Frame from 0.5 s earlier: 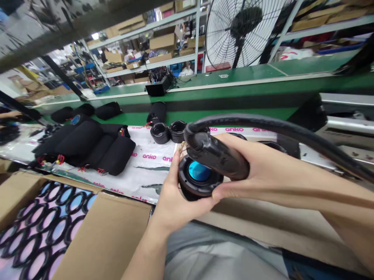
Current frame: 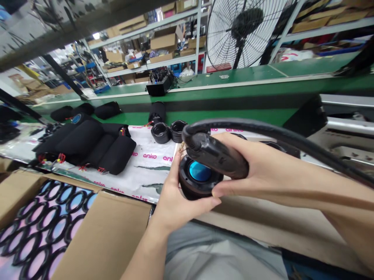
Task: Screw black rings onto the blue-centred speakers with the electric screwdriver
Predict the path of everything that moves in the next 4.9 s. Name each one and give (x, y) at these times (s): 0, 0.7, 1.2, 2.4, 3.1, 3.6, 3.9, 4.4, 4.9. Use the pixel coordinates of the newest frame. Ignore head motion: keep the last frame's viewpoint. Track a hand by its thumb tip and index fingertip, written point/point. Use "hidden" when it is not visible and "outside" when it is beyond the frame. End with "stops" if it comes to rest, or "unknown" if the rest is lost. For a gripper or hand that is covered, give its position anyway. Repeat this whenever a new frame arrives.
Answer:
black electric screwdriver: (216, 154) (225, 156) (223, 163) hidden hidden hidden hidden hidden hidden
black speaker with blue centre: (200, 176) (200, 177) (202, 180) (249, 180) (340, 187) (333, 187) (335, 188) stops
black plastic ring: (200, 174) (202, 176) (203, 178) (249, 180) (341, 186) (335, 187) (336, 187) stops
left hand: (222, 201)/(182, 146) (225, 216)/(195, 155) (225, 229)/(195, 152) (270, 203)/(233, 152) outside/(320, 158) outside/(319, 157) outside/(320, 157) outside/(319, 157) outside/(319, 155)
right hand: (210, 188)/(198, 155) (212, 197)/(202, 152) (211, 197)/(201, 158) unknown

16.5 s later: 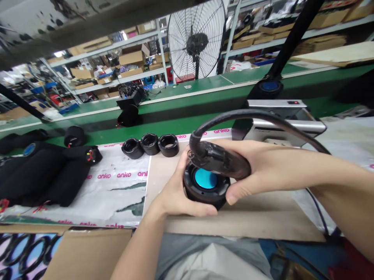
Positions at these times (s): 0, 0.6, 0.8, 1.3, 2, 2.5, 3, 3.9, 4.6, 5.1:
black electric screwdriver: (221, 159) (221, 168) (241, 154) (244, 154) (236, 167) (235, 168) (236, 170) outside hidden (337, 51)
black speaker with blue centre: (206, 183) (207, 186) (207, 182) (211, 185) (209, 186) (210, 187) (210, 186) (262, 178) (254, 180) (254, 181)
black plastic ring: (206, 180) (208, 183) (212, 175) (215, 177) (210, 185) (211, 186) (210, 184) (264, 179) (256, 180) (255, 180)
left hand: (222, 227)/(206, 148) (224, 232)/(197, 145) (232, 230)/(191, 141) (247, 226)/(194, 142) (234, 239)/(189, 145) (234, 239)/(193, 147) (243, 224)/(203, 160) (300, 210)/(250, 156) (297, 213)/(241, 154) (299, 211)/(241, 156)
right hand: (222, 207)/(190, 160) (220, 214)/(193, 160) (229, 207)/(205, 147) (231, 208)/(208, 148) (226, 214)/(203, 157) (227, 215)/(203, 160) (225, 205)/(211, 168) outside/(344, 87) unknown

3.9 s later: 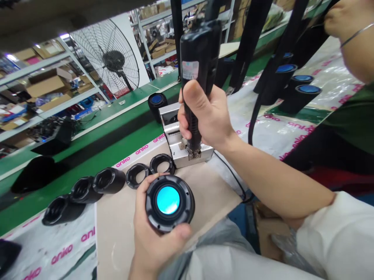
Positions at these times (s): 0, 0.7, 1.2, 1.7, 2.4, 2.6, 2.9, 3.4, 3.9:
black electric screwdriver: (198, 82) hidden hidden hidden hidden hidden hidden (143, 97) (192, 85)

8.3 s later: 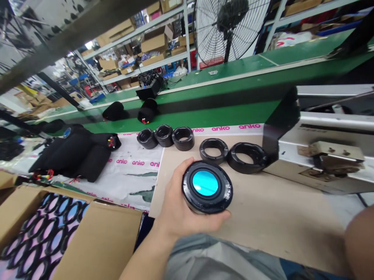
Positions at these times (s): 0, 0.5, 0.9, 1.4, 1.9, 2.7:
black electric screwdriver: hidden hidden hidden (259, 203) (248, 192) (247, 146)
black speaker with blue centre: (206, 186) (211, 188) (208, 186) (211, 189) (211, 192) (210, 188)
left hand: (227, 212)/(192, 159) (237, 219)/(201, 159) (231, 206)/(198, 159) (235, 212)/(199, 162) (245, 235)/(214, 165) (232, 213)/(208, 160)

